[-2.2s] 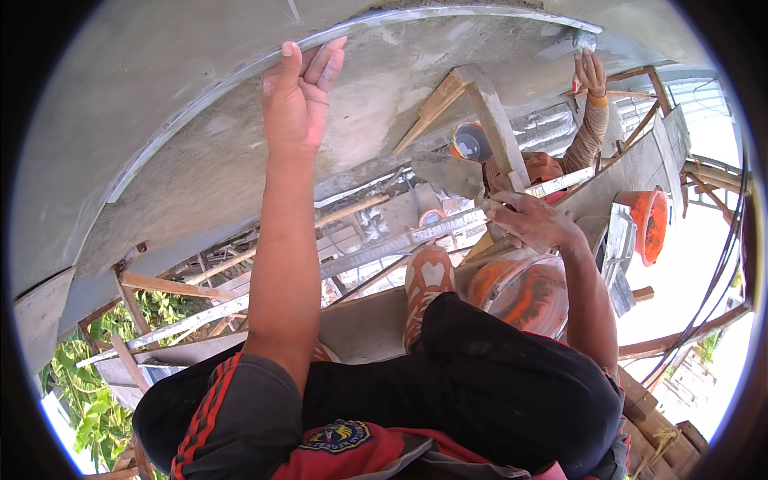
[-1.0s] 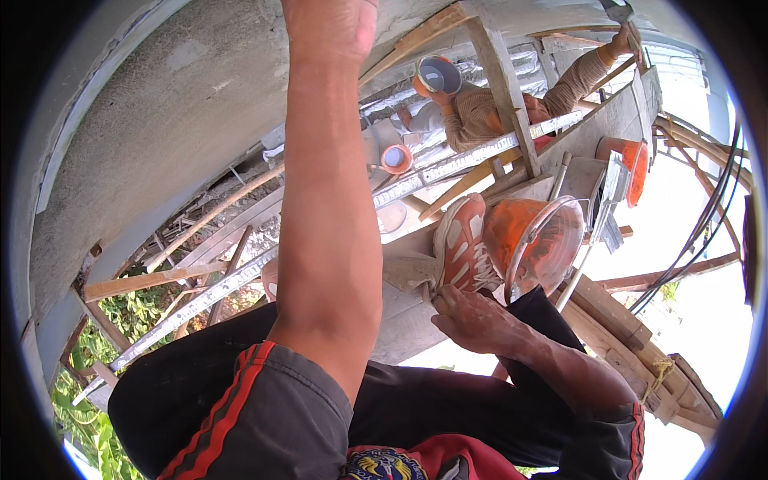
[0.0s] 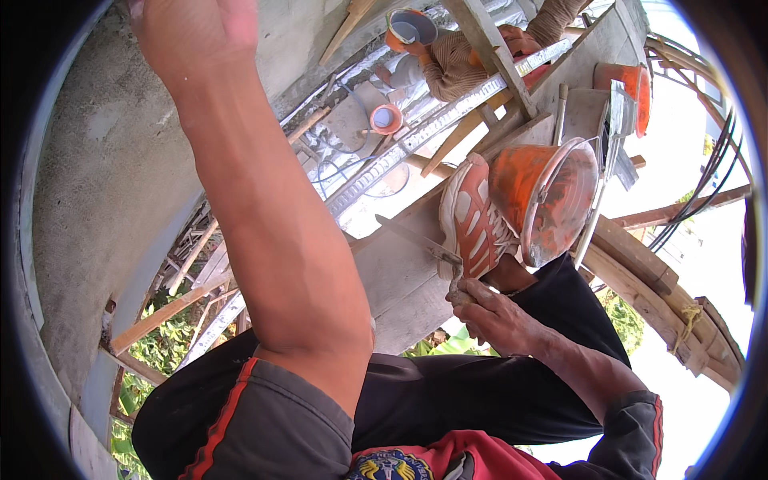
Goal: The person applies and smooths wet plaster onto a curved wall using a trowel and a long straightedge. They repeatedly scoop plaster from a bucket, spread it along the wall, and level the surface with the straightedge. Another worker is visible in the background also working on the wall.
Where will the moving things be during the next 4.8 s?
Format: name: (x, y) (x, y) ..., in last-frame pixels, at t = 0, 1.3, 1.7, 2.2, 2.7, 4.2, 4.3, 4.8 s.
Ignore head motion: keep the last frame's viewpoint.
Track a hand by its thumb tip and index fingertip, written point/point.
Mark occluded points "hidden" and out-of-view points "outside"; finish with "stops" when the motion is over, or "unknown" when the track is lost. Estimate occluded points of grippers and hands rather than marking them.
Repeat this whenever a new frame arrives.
wooden-handled trowel: (432, 250) (666, 173) (641, 116) (627, 101) (638, 116) (661, 146) stops
right hand: (455, 311)/(455, 306) (659, 197)/(660, 192) (642, 122)/(640, 130) (632, 108)/(626, 114) (649, 144)/(648, 146) (661, 168)/(666, 160) stops

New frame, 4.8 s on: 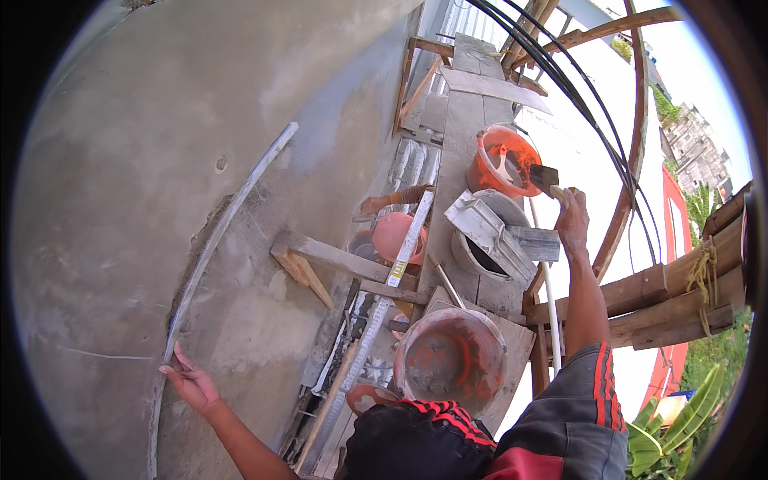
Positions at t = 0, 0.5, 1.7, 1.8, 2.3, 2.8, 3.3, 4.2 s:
wooden-handled trowel: (548, 184) (549, 186) (470, 195) (461, 190) (294, 173) (290, 140) (288, 139) (295, 140)
right hand: (566, 200)/(561, 187) (565, 210)/(563, 195) (448, 269)/(453, 256) (431, 259)/(438, 248) (265, 205)/(275, 202) (256, 182)/(267, 175) (252, 181)/(265, 176) (259, 178)/(274, 167)

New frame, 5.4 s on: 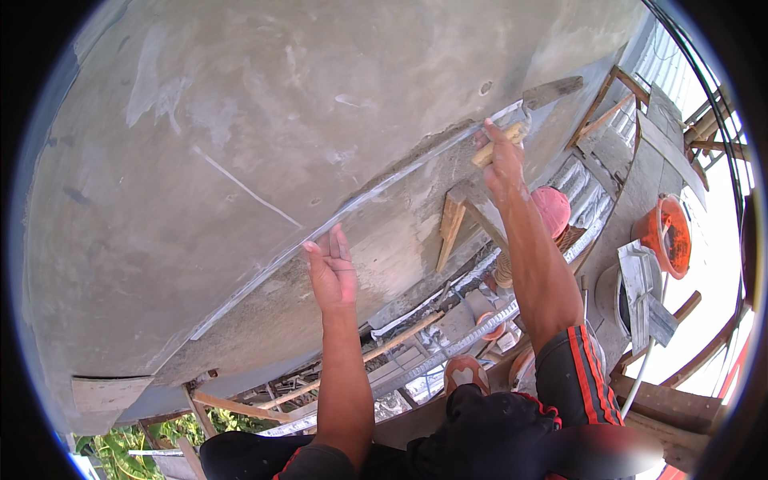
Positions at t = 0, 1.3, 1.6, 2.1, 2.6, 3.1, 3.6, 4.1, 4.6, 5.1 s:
wooden-handled trowel: (532, 106) (533, 105) (536, 102) (533, 101) (531, 103) (635, 260) (583, 423) (609, 340) (627, 344) (570, 416)
long thin metal straightedge: (329, 224) (333, 225) (335, 222) (334, 223) (332, 222) (327, 211) (327, 202) stops
plaster-coated orange bucket: (524, 372) (524, 372) (524, 372) (524, 372) (524, 372) (524, 372) (524, 372) (560, 385) (577, 370) (568, 375)
left hand: (309, 241)/(317, 229) (326, 223)/(367, 186) (325, 225)/(374, 187) (326, 227)/(382, 184) (325, 226)/(380, 183) (318, 220)/(382, 172) (306, 215)/(375, 165) unknown
right hand: (486, 122)/(497, 122) (492, 124)/(501, 122) (491, 124)/(501, 123) (489, 125)/(500, 126) (490, 132)/(501, 132) (623, 328)/(630, 305) (599, 451)/(614, 437) (597, 377)/(610, 369) (606, 382)/(619, 379) (573, 453)/(576, 453)

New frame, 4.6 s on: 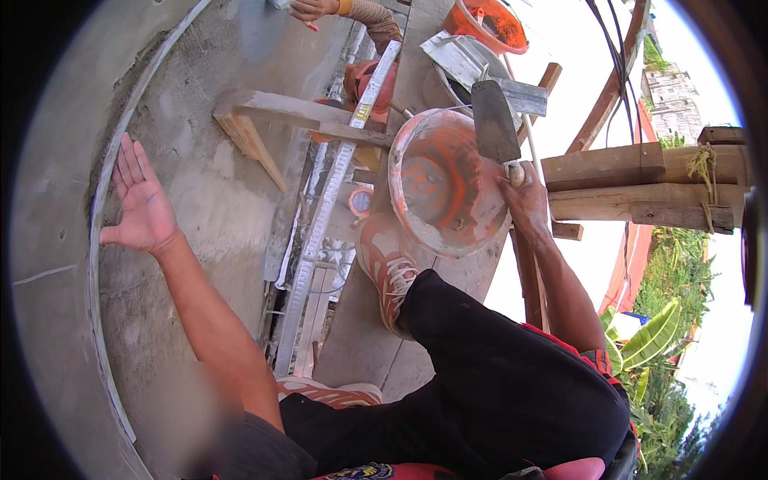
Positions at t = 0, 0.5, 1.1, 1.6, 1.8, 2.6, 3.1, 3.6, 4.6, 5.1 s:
wooden-handled trowel: (497, 130) (483, 233) (459, 241) (466, 240) (460, 247) (471, 169) (212, 54) (192, 177) (163, 234) (144, 228)
long thin metal straightedge: (95, 223) (95, 228) (94, 229) (93, 229) (96, 225) (107, 228) (111, 229) (118, 224) (113, 229) (122, 225)
left hand: (97, 247)/(110, 149) (97, 248)/(110, 151) (93, 248)/(110, 152) (97, 249)/(110, 151) (97, 245)/(112, 150) (103, 242)/(118, 152) (106, 239)/(124, 152) (107, 236)/(119, 158) (106, 212)/(111, 173) (117, 194)/(121, 159)
right hand: (500, 177)/(514, 168) (519, 269)/(524, 266) (494, 273)/(491, 289) (498, 275)/(497, 272) (489, 283)/(488, 274) (482, 229)/(480, 231) (195, 123)/(211, 112) (200, 228)/(200, 220) (188, 267)/(184, 249) (169, 273)/(169, 251)

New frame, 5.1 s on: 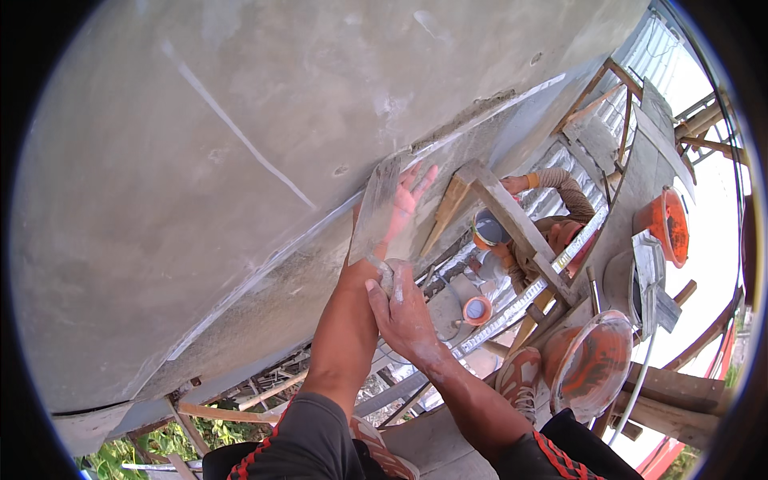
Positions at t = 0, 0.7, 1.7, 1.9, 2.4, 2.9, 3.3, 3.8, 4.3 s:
wooden-handled trowel: (376, 228) (378, 257) (583, 407) (576, 404) (587, 390) (612, 380) (574, 270) (438, 214) (402, 205)
long thin metal straightedge: (350, 203) (355, 197) (355, 172) (345, 177) (337, 176) (332, 184) (337, 195) (353, 198) (353, 198)
left hand: (370, 175)/(393, 149) (341, 173)/(390, 137) (352, 201)/(380, 126) (345, 198)/(381, 129) (334, 194)/(375, 130) (323, 194)/(372, 135) (332, 196)/(385, 143) (348, 194)/(379, 140) (348, 191)/(392, 139)
right hand: (372, 286)/(384, 267) (398, 296)/(400, 279) (583, 435)/(579, 443) (574, 427)/(561, 427) (584, 420)/(569, 432) (587, 419)/(584, 411) (541, 349)/(545, 336) (423, 258)/(433, 241) (386, 246)/(404, 233)

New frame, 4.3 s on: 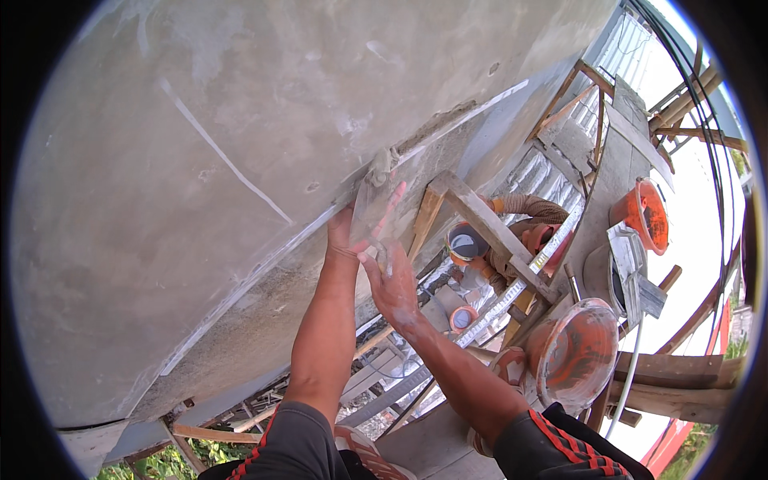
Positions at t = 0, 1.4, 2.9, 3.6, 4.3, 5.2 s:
wooden-handled trowel: (376, 218) (406, 183) (401, 177) (403, 175) (415, 172) (386, 285)
long thin metal straightedge: (329, 214) (321, 218) (318, 222) stops
left hand: (323, 207)/(363, 156) (319, 210)/(357, 163) (317, 213)/(352, 160) (317, 225)/(361, 168) (313, 215)/(354, 164) (311, 223)/(357, 161)
right hand: (362, 258)/(379, 244) (403, 220)/(407, 222) (398, 216)/(402, 224) (408, 203)/(415, 201) (414, 205)/(418, 213) (399, 303)/(381, 321)

